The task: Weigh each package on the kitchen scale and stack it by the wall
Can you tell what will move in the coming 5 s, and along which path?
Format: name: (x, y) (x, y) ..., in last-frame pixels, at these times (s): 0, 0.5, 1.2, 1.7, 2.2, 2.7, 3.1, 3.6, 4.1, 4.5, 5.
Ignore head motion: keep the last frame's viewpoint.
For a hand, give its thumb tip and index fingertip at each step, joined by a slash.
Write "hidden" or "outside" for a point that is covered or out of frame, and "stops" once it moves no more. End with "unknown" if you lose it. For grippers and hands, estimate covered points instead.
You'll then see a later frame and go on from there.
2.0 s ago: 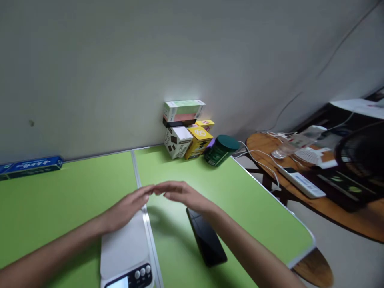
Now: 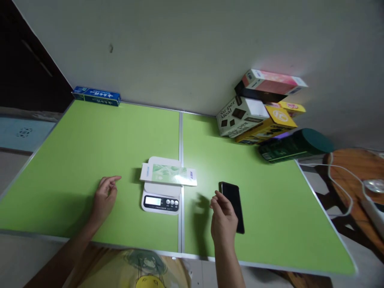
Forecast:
green and white toothpaste box: (169, 174) (169, 174) (119, 129) (92, 89) (96, 92) (90, 91) stops
pink toothpaste box: (274, 82) (274, 82) (274, 82) (274, 82) (274, 82) (274, 82) (274, 82) (277, 76) (281, 81) (173, 166) (167, 172)
left hand: (116, 184)/(120, 178) (134, 181)/(139, 171) (85, 131)/(94, 127) (57, 79)/(74, 83) (62, 78)/(80, 82) (61, 71)/(74, 79) (143, 167)/(150, 155) (274, 57)/(261, 71) (269, 57)/(283, 68) (142, 160)/(147, 153) (128, 171)/(131, 161)
right hand: (212, 198)/(215, 193) (201, 191)/(201, 180) (133, 137)/(138, 123) (100, 104)/(102, 88) (105, 109)/(104, 93) unknown

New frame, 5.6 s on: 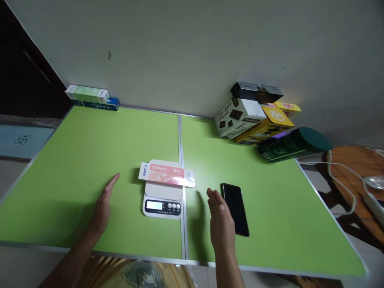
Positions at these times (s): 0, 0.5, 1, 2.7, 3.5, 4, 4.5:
pink toothpaste box: (167, 174) (170, 175) (118, 139) (89, 89) stops
silver and black toothpaste box: (257, 91) (257, 91) (257, 91) (257, 91) (257, 91) (262, 90) (169, 173)
left hand: (108, 184)/(118, 175) (134, 179)/(141, 168) (66, 141)/(81, 132) (92, 97)/(98, 101) (250, 85)/(241, 91) (256, 69)/(252, 76) (135, 178)/(141, 167)
right hand: (219, 201)/(214, 189) (193, 193)/(195, 180) (130, 159)/(139, 143) (115, 117)/(115, 109) (293, 102)/(285, 97) unknown

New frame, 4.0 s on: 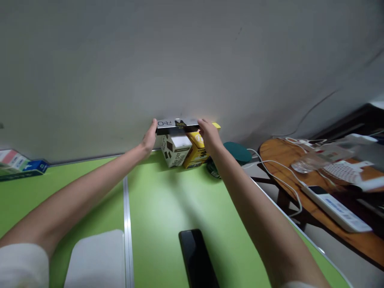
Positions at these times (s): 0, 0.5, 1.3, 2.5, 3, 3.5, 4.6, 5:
silver and black toothpaste box: (178, 126) (100, 257) (93, 267) outside outside stops
left hand: (154, 118)/(161, 120) outside/(50, 270) outside outside outside outside (172, 167)/(175, 162) (159, 153)/(162, 140)

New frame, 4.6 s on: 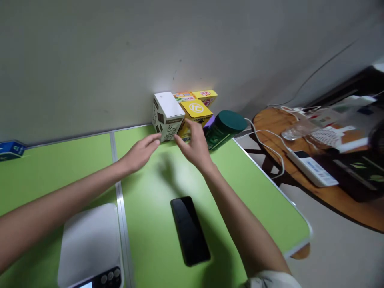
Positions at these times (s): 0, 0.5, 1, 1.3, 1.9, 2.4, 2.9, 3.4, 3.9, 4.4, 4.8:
white Super Meal box: (167, 115) (166, 119) (97, 222) (90, 225) (96, 219) outside outside outside outside stops
left hand: (161, 139)/(165, 135) (147, 126)/(150, 111) outside/(22, 210) outside/(4, 217) outside/(40, 229) outside outside outside outside outside/(89, 234) (172, 161)/(174, 145)
right hand: (172, 135)/(179, 120) (160, 126)/(168, 114) outside/(43, 250) outside/(53, 221) (94, 270)/(98, 227) outside outside outside outside (72, 278)/(67, 269) (188, 139)/(195, 125)

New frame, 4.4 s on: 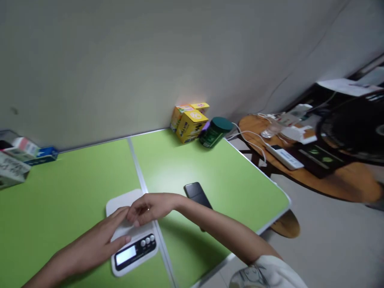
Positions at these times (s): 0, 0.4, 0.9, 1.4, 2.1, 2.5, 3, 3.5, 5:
yellow carton with round logo: (191, 126) (191, 126) (189, 131) (169, 174) (129, 199) (129, 200) (127, 200) (18, 207) outside
left hand: (129, 236)/(134, 206) (187, 152)/(186, 141) (185, 149)/(180, 135) (175, 199)/(149, 165) (114, 246)/(93, 191) (96, 259)/(73, 217) (114, 239)/(101, 195) (6, 232)/(11, 218) outside
right hand: (135, 228)/(127, 225) (197, 136)/(200, 127) (191, 131)/(200, 121) (180, 190)/(179, 168) (131, 228)/(132, 211) (148, 222)/(150, 200) (129, 231)/(124, 191) (32, 228)/(36, 186) outside/(15, 213)

